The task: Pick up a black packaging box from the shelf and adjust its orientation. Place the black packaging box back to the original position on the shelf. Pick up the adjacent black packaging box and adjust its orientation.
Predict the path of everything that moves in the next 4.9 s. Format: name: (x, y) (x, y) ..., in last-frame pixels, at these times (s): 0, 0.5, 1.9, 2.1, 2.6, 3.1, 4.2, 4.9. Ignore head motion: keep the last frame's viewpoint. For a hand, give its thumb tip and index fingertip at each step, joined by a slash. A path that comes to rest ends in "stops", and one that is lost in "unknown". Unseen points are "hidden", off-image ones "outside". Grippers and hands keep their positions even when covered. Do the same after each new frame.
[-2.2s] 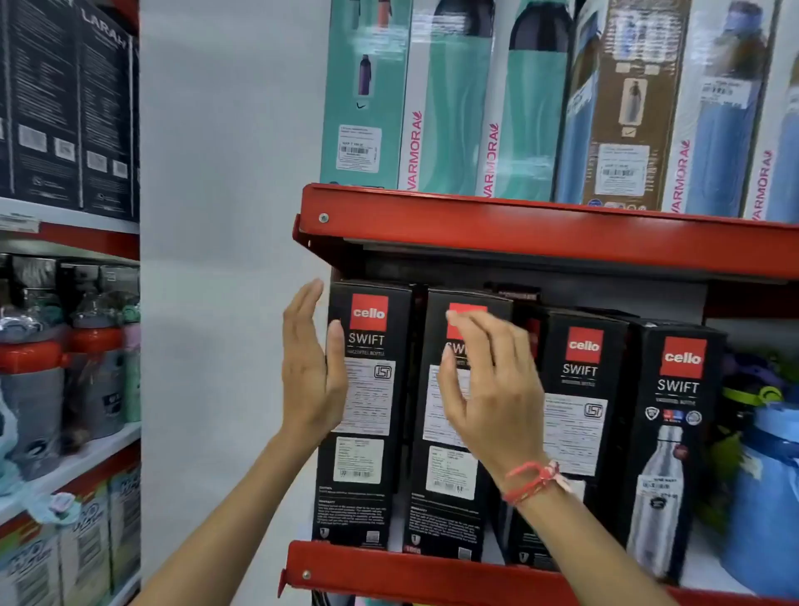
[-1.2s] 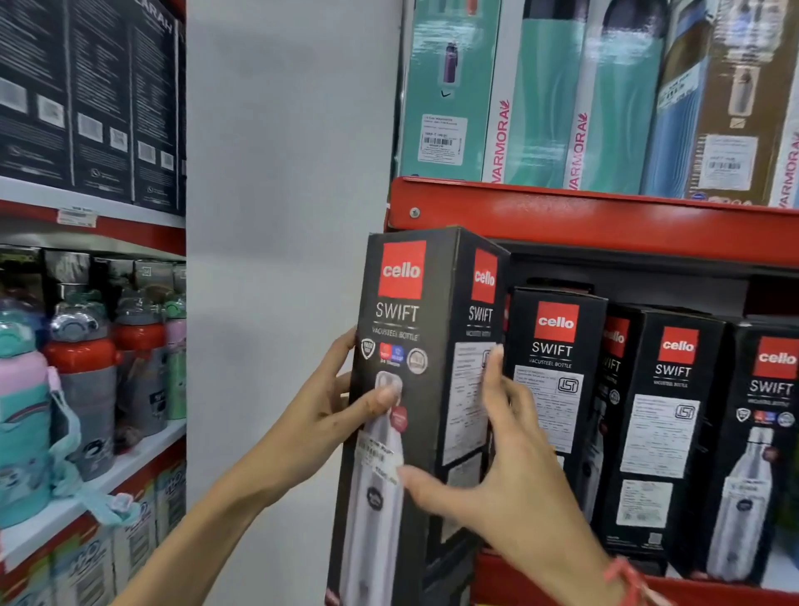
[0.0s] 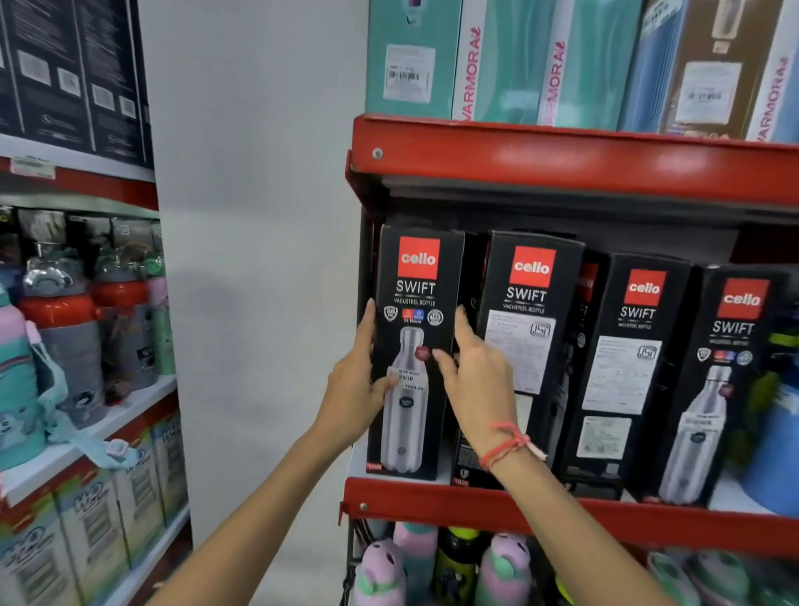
black Cello Swift bottle box: (521, 360) (524, 361) (561, 350) (542, 338) (519, 365) stops
black Cello Swift bottle box: (621, 375) (621, 375) (621, 375) (621, 375) (621, 375) (622, 378) (679, 381) (608, 372)
left hand: (397, 374)/(372, 299) (422, 382)/(405, 322) (582, 393)/(506, 294) (563, 387)/(493, 297) (520, 390)/(474, 322) (511, 390)/(467, 334) (690, 446)/(638, 326) (610, 402)/(566, 328)
right hand: (435, 346)/(459, 299) (458, 381)/(565, 318) (568, 381)/(620, 265) (549, 373)/(599, 273) (524, 373)/(562, 298) (591, 343)/(648, 309) (736, 407)/(749, 278) (634, 354)/(666, 278)

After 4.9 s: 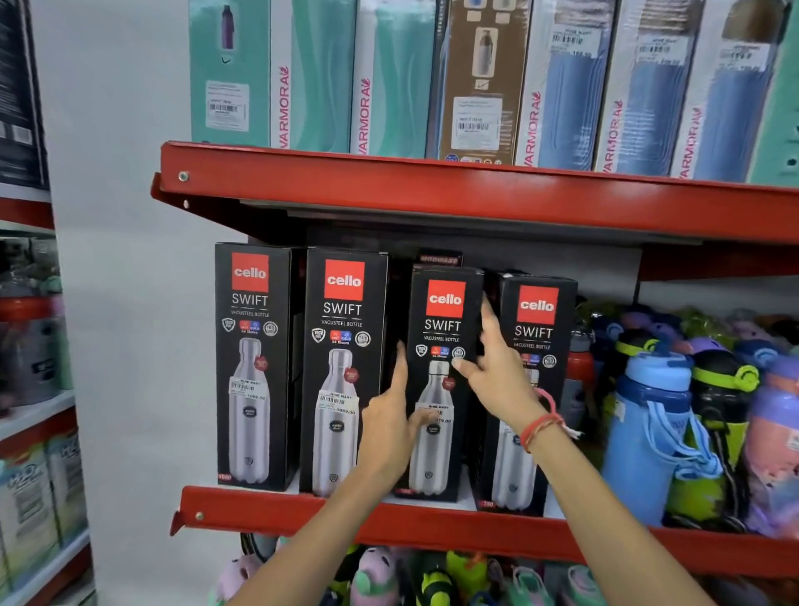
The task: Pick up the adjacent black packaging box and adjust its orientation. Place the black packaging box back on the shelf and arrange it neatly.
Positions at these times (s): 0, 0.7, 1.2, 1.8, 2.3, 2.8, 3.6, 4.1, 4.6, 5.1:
left hand: (437, 410)/(397, 338) (310, 376)/(325, 355) (150, 399)/(216, 383) (116, 419)/(197, 394) (244, 431)/(273, 417) (279, 439)/(296, 407) (379, 457)/(386, 427) (420, 448)/(397, 419) (406, 463)/(398, 435) (526, 468)/(489, 438)
right hand: (457, 363)/(485, 292) (357, 342)/(360, 305) (246, 401)/(287, 377) (225, 421)/(277, 387) (364, 425)/(362, 407) (342, 442)/(378, 401) (446, 448)/(455, 426) (449, 447)/(468, 411) (460, 468)/(467, 425) (537, 454)/(561, 423)

